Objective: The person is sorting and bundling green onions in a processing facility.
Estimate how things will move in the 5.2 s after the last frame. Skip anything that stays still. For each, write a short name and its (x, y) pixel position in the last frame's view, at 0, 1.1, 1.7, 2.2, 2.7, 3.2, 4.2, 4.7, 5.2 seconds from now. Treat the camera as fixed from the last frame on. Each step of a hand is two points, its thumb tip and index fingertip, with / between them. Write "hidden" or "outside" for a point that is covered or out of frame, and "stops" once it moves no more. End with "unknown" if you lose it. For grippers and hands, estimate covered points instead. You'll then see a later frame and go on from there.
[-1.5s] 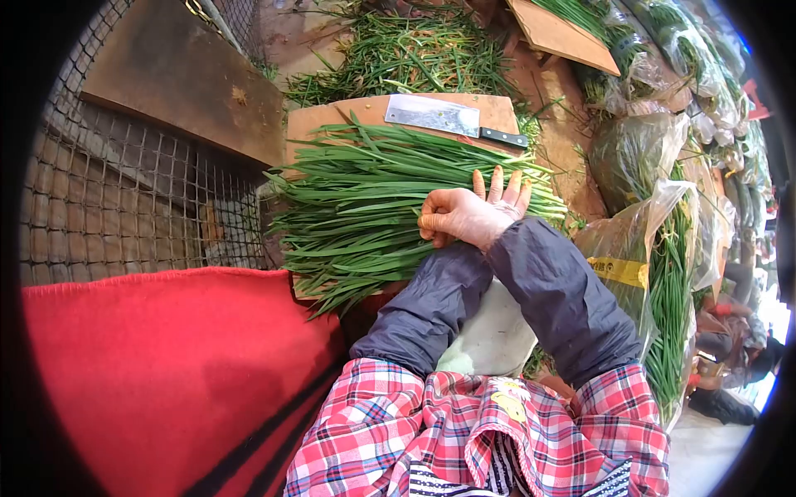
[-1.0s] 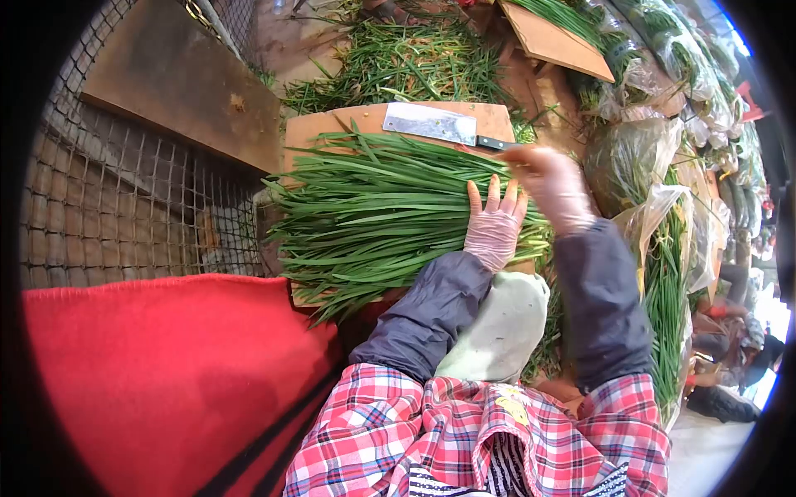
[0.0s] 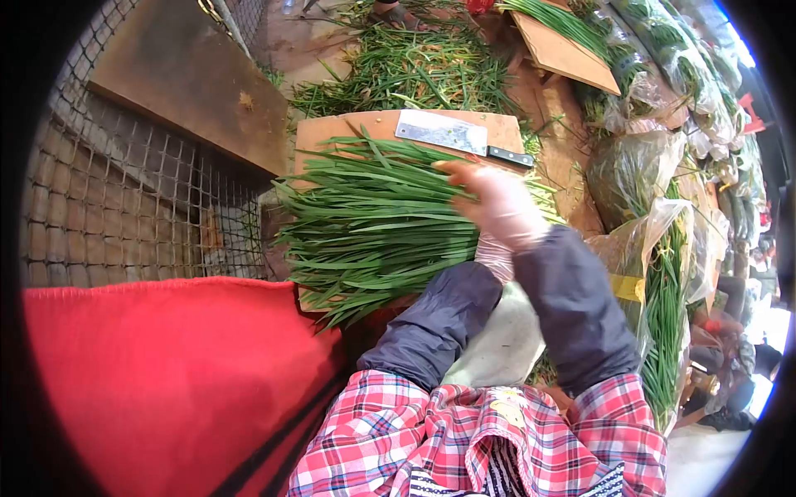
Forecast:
left hand: (512, 226)/(524, 201) (526, 238)/(532, 204) (526, 236)/(529, 203) (526, 233)/(532, 204) (527, 231)/(533, 204) (505, 225)/(518, 201) (526, 239)/(532, 203) (520, 238)/(536, 205) (525, 244)/(542, 208)
right hand: (465, 201)/(452, 170) (408, 233)/(407, 224) (440, 200)/(431, 191) (370, 242)/(373, 229) (316, 290)/(319, 291) (488, 219)/(484, 208) (408, 233)/(408, 222) (412, 274)/(404, 265) (619, 327)/(626, 303)

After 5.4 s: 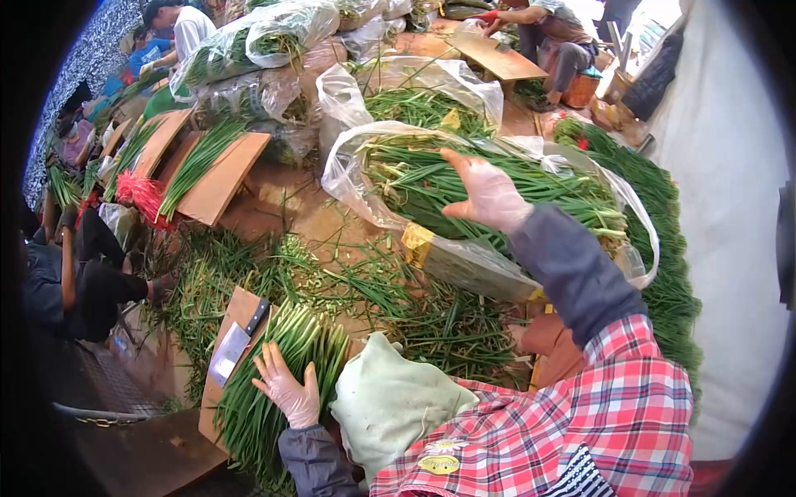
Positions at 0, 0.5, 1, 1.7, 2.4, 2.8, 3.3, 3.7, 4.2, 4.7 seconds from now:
bunch of green onions: hidden (418, 172) (485, 148) (451, 199) (536, 103) (518, 46) (436, 204) (426, 273) (365, 335) (344, 396)
left hand: (308, 368)/(271, 345) (364, 257)/(349, 215) (431, 206)/(429, 201) (422, 217)/(413, 206) (512, 167)/(433, 105) (564, 112)/(501, 65) (307, 174)/(332, 133) (330, 238)/(346, 189) (298, 337)/(306, 244) (267, 400)/(268, 327)
right hand: (443, 220)/(441, 162) (424, 177)/(421, 141) (477, 164)/(471, 129) (442, 196)/(429, 165) (535, 128)/(527, 69) (594, 131)/outside (551, 249)/(555, 208) (518, 239)/(489, 206) (474, 266)/(465, 253) (558, 281)/(544, 272)

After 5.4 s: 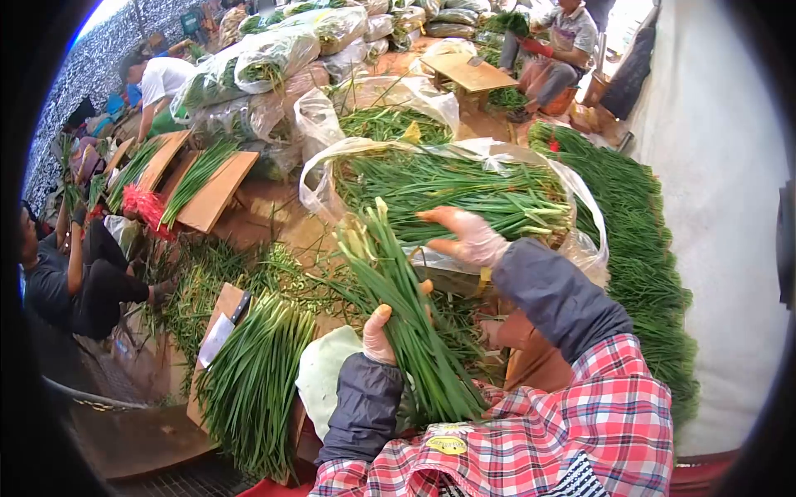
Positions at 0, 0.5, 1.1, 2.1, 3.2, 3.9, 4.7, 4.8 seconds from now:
bunch of green onions: (408, 311) (319, 335) (469, 351) (384, 330) (360, 357) (352, 361) (343, 376) (327, 376)
left hand: (382, 309)/(419, 284) (275, 323)/(292, 277) (427, 323)/(443, 324) (396, 373)/(401, 362) (364, 417)/(370, 407) (365, 425)/(369, 403) (349, 436)/(360, 430) (335, 437)/(346, 418)
right hand: (435, 248)/(427, 217) (470, 219)/(461, 202) (446, 353)/(440, 345) (448, 306)/(417, 322) (431, 299)/(424, 316) (394, 325)/(391, 289) (453, 234)/(446, 226) (447, 277)/(444, 255)

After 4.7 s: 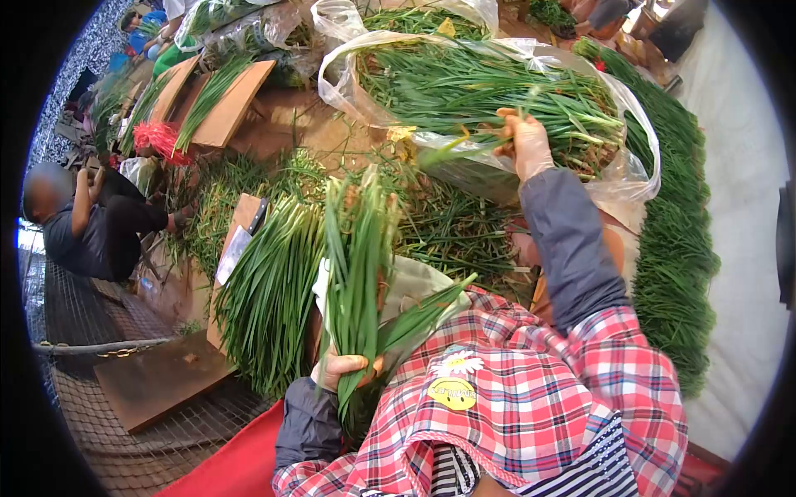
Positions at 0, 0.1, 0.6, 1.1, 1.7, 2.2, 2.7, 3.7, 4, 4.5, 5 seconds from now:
bunch of green onions: (361, 286) (344, 286) (344, 262) (350, 254) (352, 247) (342, 247) (337, 265) (377, 257) (384, 236) (372, 248) (345, 280)
left hand: (363, 357)/(376, 349) (348, 357)/(363, 335) (361, 337)/(376, 311) (366, 317)/(386, 308) (372, 309)/(387, 298) (360, 295)/(381, 279) (359, 329)/(373, 309) (403, 321)/(406, 307) (387, 321)/(383, 303) (374, 328)/(370, 303) (351, 350)/(346, 317)
right hand: (493, 130)/(485, 121) (484, 178)/(482, 154) (429, 254)/(413, 230) (426, 352)/(421, 356) (416, 254)/(406, 239) (475, 250)/(463, 208) (482, 239)/(480, 215) (462, 193)/(475, 174) (408, 199)/(407, 115) (386, 196)/(388, 180) (524, 114)/(513, 119)

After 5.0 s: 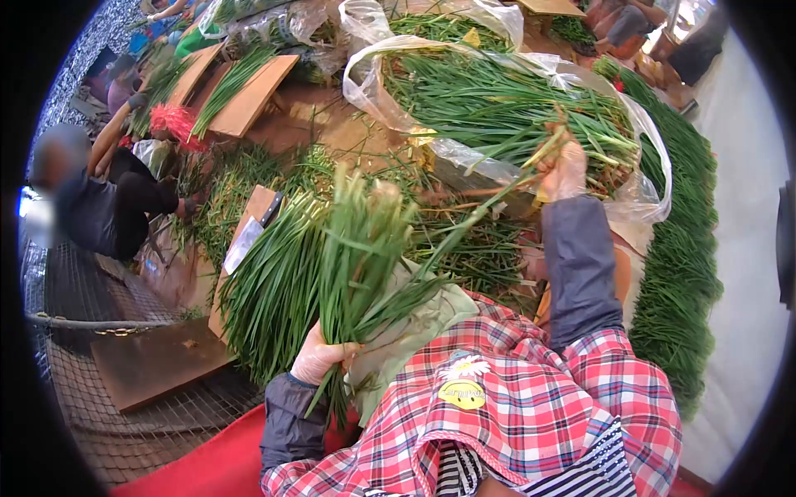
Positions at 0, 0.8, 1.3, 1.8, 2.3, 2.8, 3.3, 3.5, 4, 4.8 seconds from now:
bunch of green onions: (358, 280) (383, 273) (356, 291) (379, 287) (349, 310) (378, 286) (379, 294) (367, 305) (371, 294) (389, 281)
left hand: (359, 350)/(356, 316) (370, 347)/(371, 317) (336, 367)/(342, 338) (352, 362)/(358, 335) (323, 379)/(329, 361) (349, 366)/(354, 346) (348, 368)/(354, 347) (336, 381)/(343, 362) (342, 368)/(348, 351) (359, 354)/(365, 328)
right hand: (545, 131)/(534, 135) (421, 228)/(403, 201) (486, 204)/(483, 196) (418, 227)/(411, 215) (510, 185)/(514, 182) (418, 231)/(408, 213) (448, 200)/(444, 192) (493, 203)/(493, 200) (432, 233)/(417, 199) (434, 227)/(432, 228)

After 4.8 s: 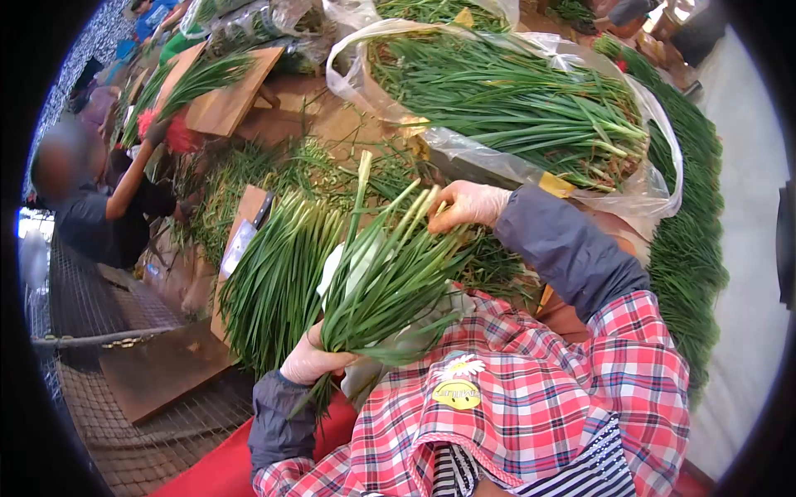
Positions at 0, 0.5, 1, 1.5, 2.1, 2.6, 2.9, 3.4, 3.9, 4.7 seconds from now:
bunch of green onions: (383, 286) (392, 286) (396, 285) (353, 282) (364, 280) (361, 282) (357, 292) (359, 286) (332, 291) (294, 243)
left hand: (356, 362)/(361, 335) (362, 356)/(367, 337) (368, 361)/(370, 339) (343, 361)/(344, 344) (355, 354)/(354, 334) (354, 353)/(352, 330) (339, 362)/(339, 338) (345, 359)/(350, 340) (325, 365)/(329, 342) (301, 310)/(306, 286)
right hand: (429, 228)/(427, 227) (443, 233)/(437, 231) (445, 206)/(443, 203) (473, 182)/(475, 187) (437, 200)/(438, 193) (404, 212)/(397, 201) (447, 185)/(449, 180) (417, 229)/(417, 229) (454, 215)/(447, 200) (438, 304)/(437, 307)

